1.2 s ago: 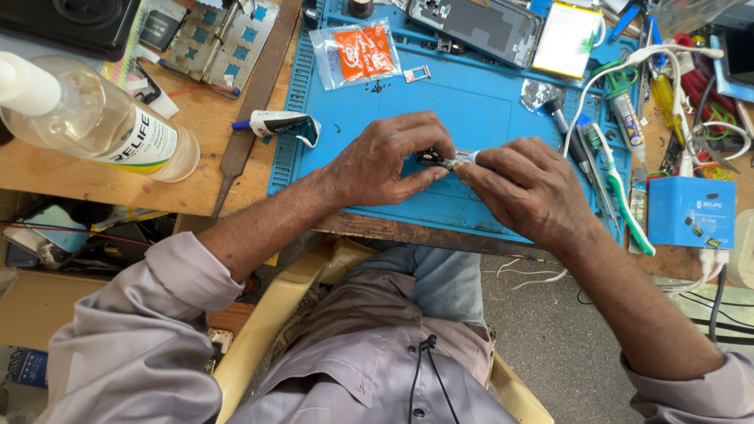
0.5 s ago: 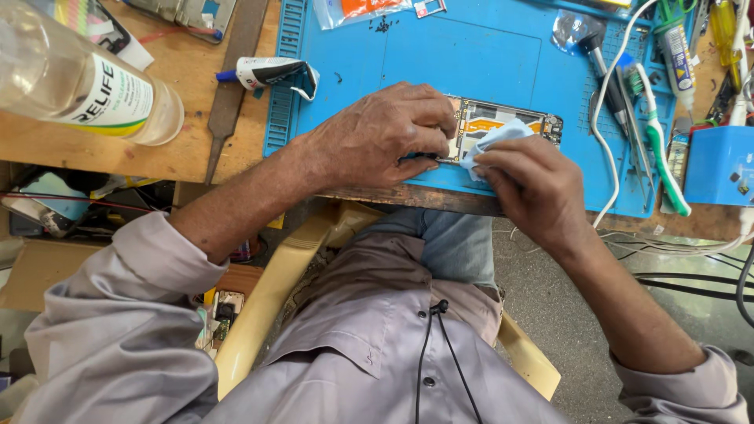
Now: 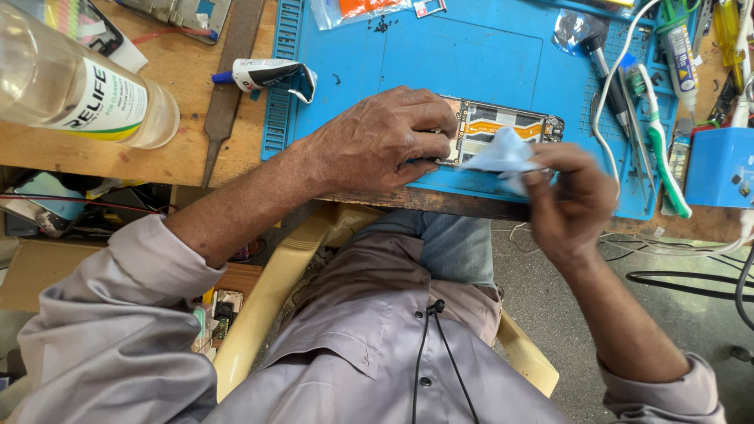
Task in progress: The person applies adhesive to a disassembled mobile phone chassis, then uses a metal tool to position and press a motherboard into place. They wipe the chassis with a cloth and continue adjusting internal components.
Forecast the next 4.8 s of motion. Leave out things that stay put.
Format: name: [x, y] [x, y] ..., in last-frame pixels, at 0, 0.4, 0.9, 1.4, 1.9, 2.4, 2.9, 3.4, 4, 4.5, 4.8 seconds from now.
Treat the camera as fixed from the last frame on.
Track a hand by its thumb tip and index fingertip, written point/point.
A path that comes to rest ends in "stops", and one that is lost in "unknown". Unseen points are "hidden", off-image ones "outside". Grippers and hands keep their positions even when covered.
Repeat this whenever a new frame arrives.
disassembled phone chassis: [490, 132] [487, 132] [487, 131] [487, 129] [470, 129] [422, 68] [481, 98] [500, 106] [491, 106] stops
light blue cleaning cloth: [504, 155] [496, 140] [490, 138] [490, 131] [527, 143] [550, 103] [639, 77] [534, 109] [530, 92] [532, 86] [531, 85]
left hand: [432, 171]/[436, 158] [430, 167]/[448, 131] [430, 166]/[449, 131] [426, 169]/[439, 149] [413, 152]/[430, 120] [396, 74]/[405, 56] [446, 97]/[450, 85] [482, 113]/[480, 95] [488, 115]/[478, 103] stops
right hand: [527, 162]/[536, 157] [516, 171]/[507, 156] [470, 179]/[467, 161] [458, 169]/[466, 162] [499, 133]/[507, 124] [557, 111]/[564, 86] [659, 106]/[674, 89] [512, 102]/[510, 83] [509, 109]/[496, 77] [512, 110]/[502, 65] [513, 106]/[502, 60]

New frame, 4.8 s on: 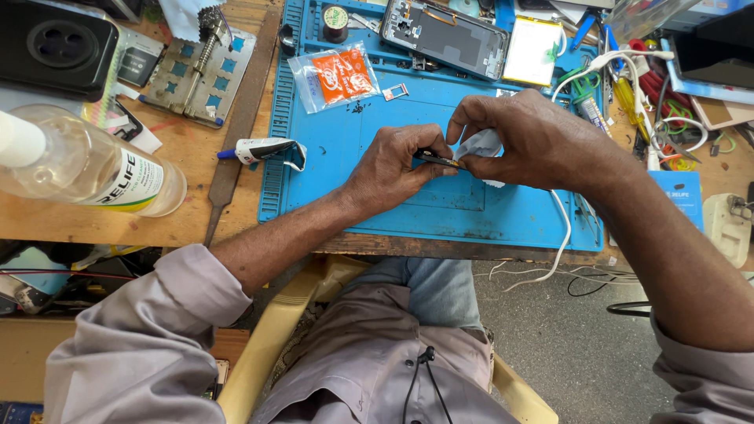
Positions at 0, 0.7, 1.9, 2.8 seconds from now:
disassembled phone chassis: [452, 163] [482, 168] [442, 160] [455, 161]
light blue cleaning cloth: [482, 148] [498, 136] [476, 155] [485, 146]
right hand: [470, 165]/[456, 131] [482, 143]/[475, 115] [456, 163]/[453, 136] [470, 164]/[456, 130]

